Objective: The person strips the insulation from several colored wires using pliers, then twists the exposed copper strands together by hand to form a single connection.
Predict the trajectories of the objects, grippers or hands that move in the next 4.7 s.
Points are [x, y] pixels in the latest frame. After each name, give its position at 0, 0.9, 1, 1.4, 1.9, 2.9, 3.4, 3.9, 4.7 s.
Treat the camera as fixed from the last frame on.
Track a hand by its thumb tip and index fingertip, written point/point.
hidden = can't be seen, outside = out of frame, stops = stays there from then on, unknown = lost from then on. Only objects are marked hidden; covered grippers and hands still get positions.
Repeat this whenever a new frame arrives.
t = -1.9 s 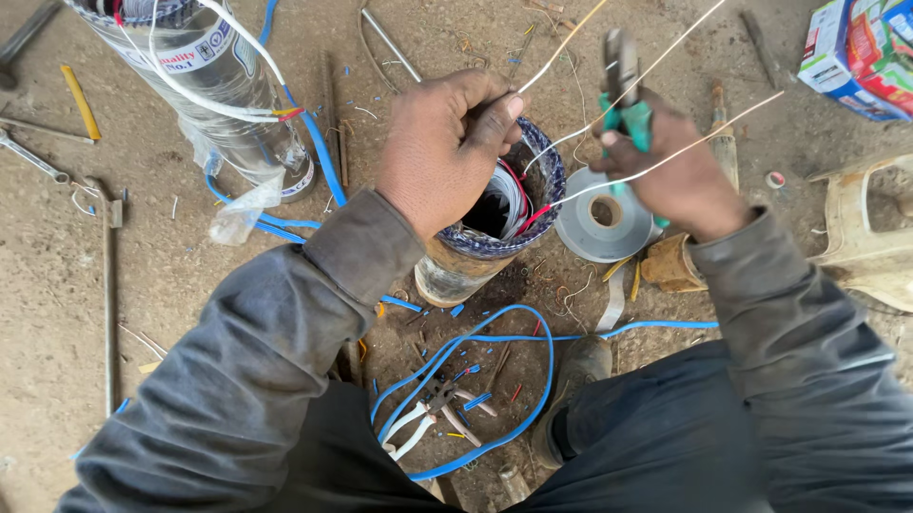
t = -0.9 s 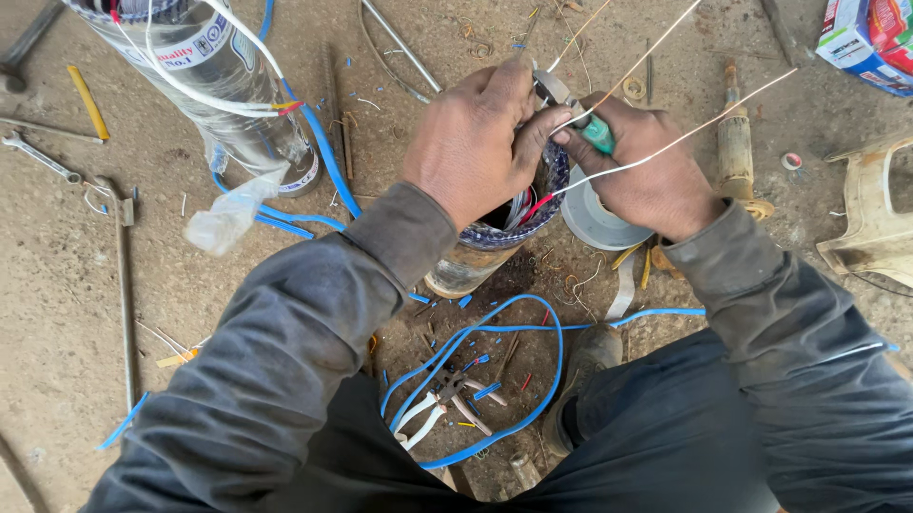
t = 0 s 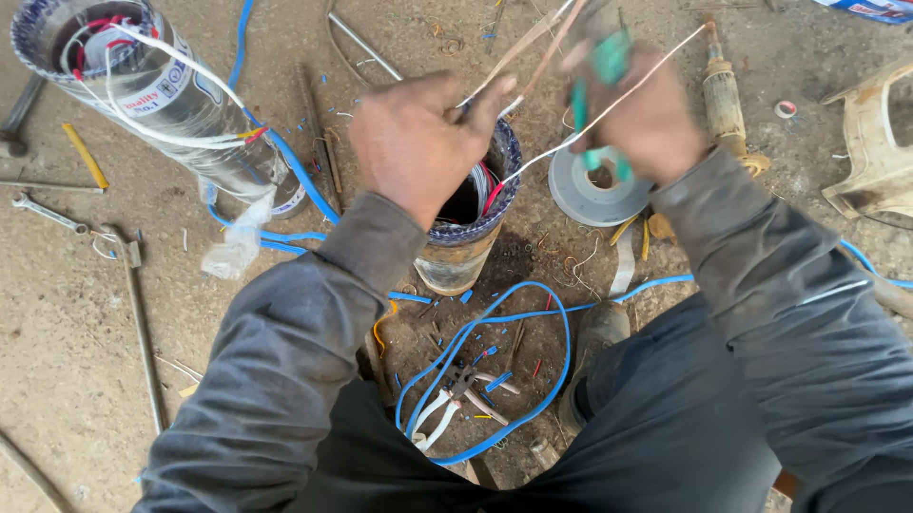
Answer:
green-handled pliers: [599, 86] [510, 110] [507, 111] [505, 120] [516, 113] [666, 312] outside outside hidden
blue flat three-core cable: [488, 443] [488, 443] [488, 443] [488, 443] [488, 443] [488, 443] [488, 443] [488, 443] [483, 403]
white motor lead with bare copper end: [485, 83] [462, 72] [459, 75] [460, 88] [454, 99] hidden hidden hidden [350, 172]
left hand: [515, 84]/[439, 127] [479, 118]/[443, 122] [476, 119]/[438, 124] [473, 125]/[450, 124] [475, 115]/[411, 153] unknown
right hand: [586, 86]/[581, 95] [507, 137]/[522, 110] [504, 138]/[514, 105] [507, 150]/[517, 118] [512, 142]/[522, 112] [656, 339]/[678, 341] outside [594, 500]/[580, 458] [522, 354]/[514, 321]

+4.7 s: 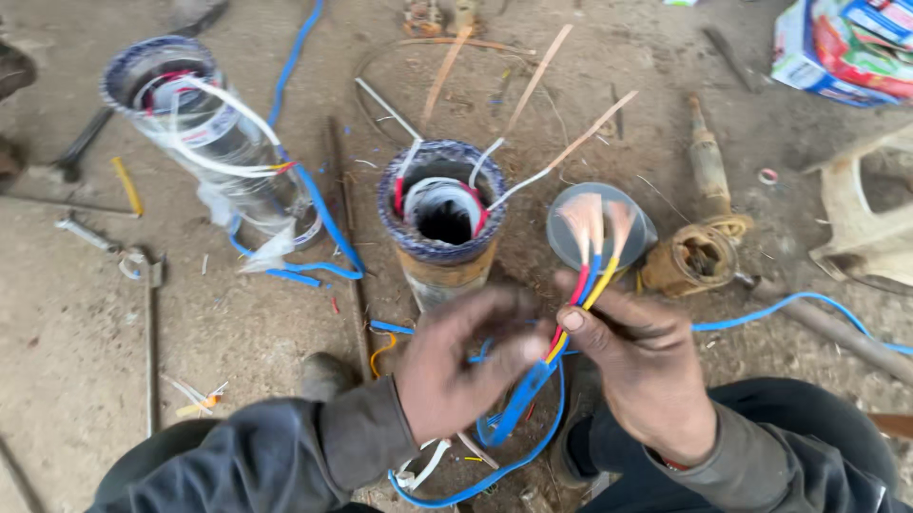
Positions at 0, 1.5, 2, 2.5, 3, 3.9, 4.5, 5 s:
blue flat three-core cable: [531, 385] [485, 344] [520, 362] [550, 361] [522, 281] [578, 325] [536, 315] [543, 309]
white motor lead with bare copper end: [564, 154] [564, 154] [564, 154] [564, 154] [559, 157] [551, 130] stops
left hand: [547, 359]/[547, 322] [501, 275]/[500, 264] [551, 286]/[552, 280] [493, 92]/[473, 117] [509, 194]/[509, 178] [488, 303]/[524, 259] [508, 285]/[536, 236] [529, 273]/[529, 275]
right hand: [579, 322]/[568, 289] outside/[495, 487] [587, 270]/[576, 249] [560, 285]/[555, 270] [563, 194]/[553, 168] [539, 282]/[538, 272] [550, 280]/[548, 272] [553, 264]/[548, 245]

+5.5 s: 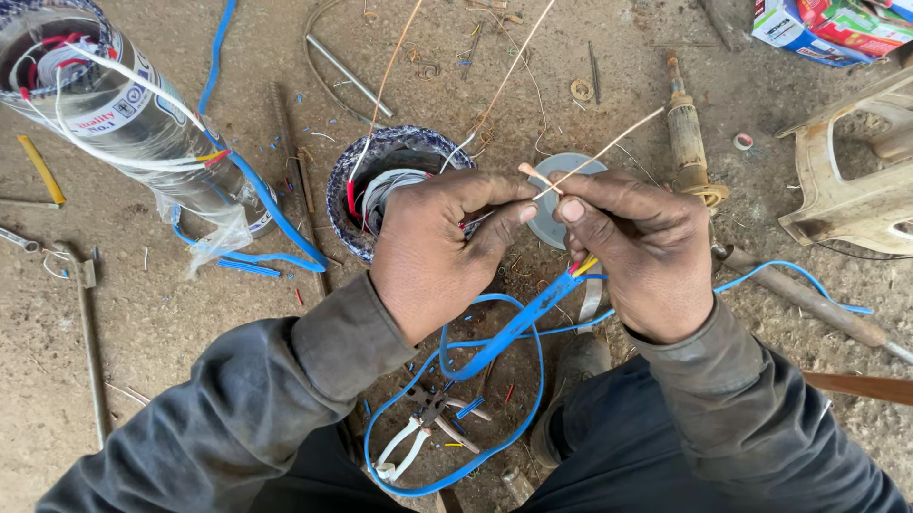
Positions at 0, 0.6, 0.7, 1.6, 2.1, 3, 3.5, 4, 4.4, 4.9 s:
blue flat three-core cable: [521, 322] [521, 318] [517, 322] [512, 335] [513, 333] [493, 332] [489, 333] [493, 338] [507, 340] [503, 344]
white motor lead with bare copper end: [556, 184] [556, 211] [555, 214] [558, 236] [560, 238] [531, 229] [535, 234] [537, 240] [539, 251] [534, 258]
left hand: [530, 212]/[532, 187] [530, 231]/[540, 200] [535, 229]/[540, 193] [538, 249]/[548, 218] [542, 248]/[545, 227] [508, 237]/[507, 218] [509, 255]/[518, 217] [509, 261]/[510, 246] [508, 263]/[528, 244] [516, 287]/[497, 275]
right hand: [568, 215]/[560, 188] [569, 221]/[562, 205] [570, 223]/[566, 218] [579, 240]/[580, 237] [578, 245]/[575, 243] [544, 252]/[540, 231] [554, 239]/[553, 243] [552, 243]/[546, 246] [554, 256]/[547, 254] [545, 272]/[547, 274]

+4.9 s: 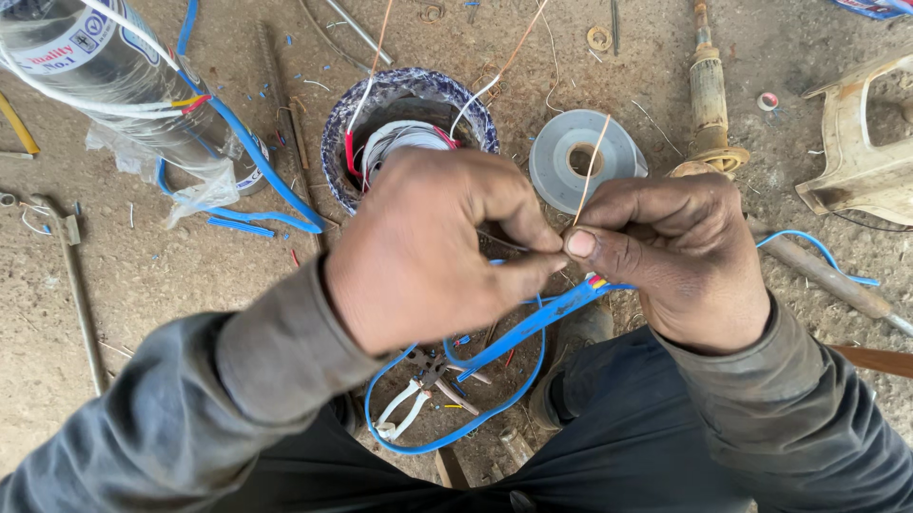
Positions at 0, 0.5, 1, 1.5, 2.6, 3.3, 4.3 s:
blue flat three-core cable: [531, 325] [540, 318] [517, 316] [565, 310] [566, 320] [619, 302] [598, 298]
white motor lead with bare copper end: [571, 232] [577, 239] [591, 244] [600, 222] [610, 232] [618, 234] [596, 264]
left hand: [549, 264]/[529, 251] [545, 250]/[556, 195] [568, 241]/[577, 256] [557, 250]/[564, 228] [591, 239]/[603, 235] [582, 271]/[570, 249] [540, 324]/[540, 282]
right hand: [579, 247]/[580, 249] [589, 245]/[596, 245] [580, 242]/[593, 223] [608, 218]/[614, 229] [625, 230]/[614, 235] [622, 250]/[629, 256] [620, 275]/[634, 259]

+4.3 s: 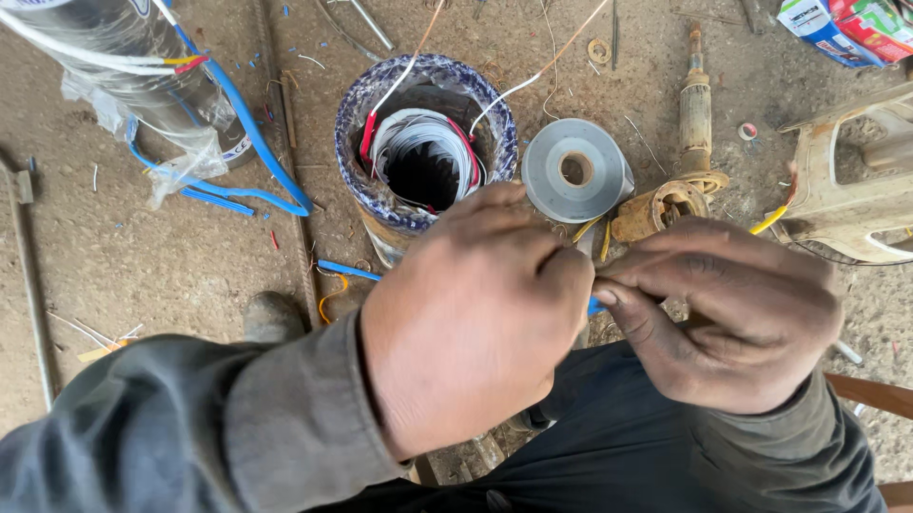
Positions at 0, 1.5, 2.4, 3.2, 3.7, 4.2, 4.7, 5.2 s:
blue flat three-core cable: [593, 305] [565, 330] [572, 320] [557, 321] [569, 347] [577, 332] [568, 329] [568, 320]
white motor lead with bare copper end: [595, 272] [594, 224] [599, 245] [595, 232] [597, 242] [595, 243] [591, 242] [591, 231]
left hand: [536, 325]/[540, 284] [559, 256]/[565, 215] [565, 260]/[564, 236] [548, 252]/[565, 222] [549, 255]/[564, 233] [561, 252]/[571, 235] [564, 255]/[566, 232] [559, 244]/[561, 230]
right hand: [615, 284]/[630, 270] [617, 240]/[617, 229] [590, 256]/[619, 227] [602, 252]/[629, 205] [602, 239]/[610, 227] [606, 264]/[604, 240] [583, 257]/[610, 220] [600, 241]/[610, 209]

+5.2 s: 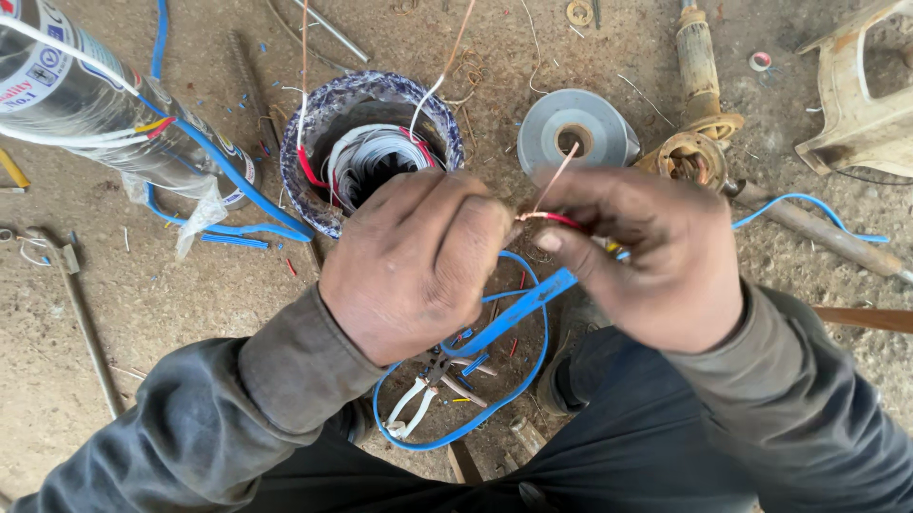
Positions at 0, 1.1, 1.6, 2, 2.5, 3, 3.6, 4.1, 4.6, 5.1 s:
blue flat three-core cable: [522, 308] [515, 306] [517, 317] [501, 327] [535, 307] [525, 327] [531, 311] [501, 307] [526, 319] [523, 296]
left hand: [501, 234]/[491, 222] [501, 224]/[494, 205] [494, 241]/[486, 224] [502, 238]/[486, 229] [506, 231]/[501, 206] [512, 235]/[505, 221] [505, 233]/[493, 218] [498, 222]/[488, 209] [500, 228]/[494, 211] [504, 222]/[500, 201]
right hand: [548, 223]/[550, 189] [556, 227]/[556, 200] [529, 234]/[542, 209] [548, 232]/[536, 233] [555, 205]/[576, 187] [555, 236]/[547, 227] [529, 236]/[548, 202] [539, 209]/[538, 184] [545, 205]/[554, 189] [547, 218]/[556, 189]

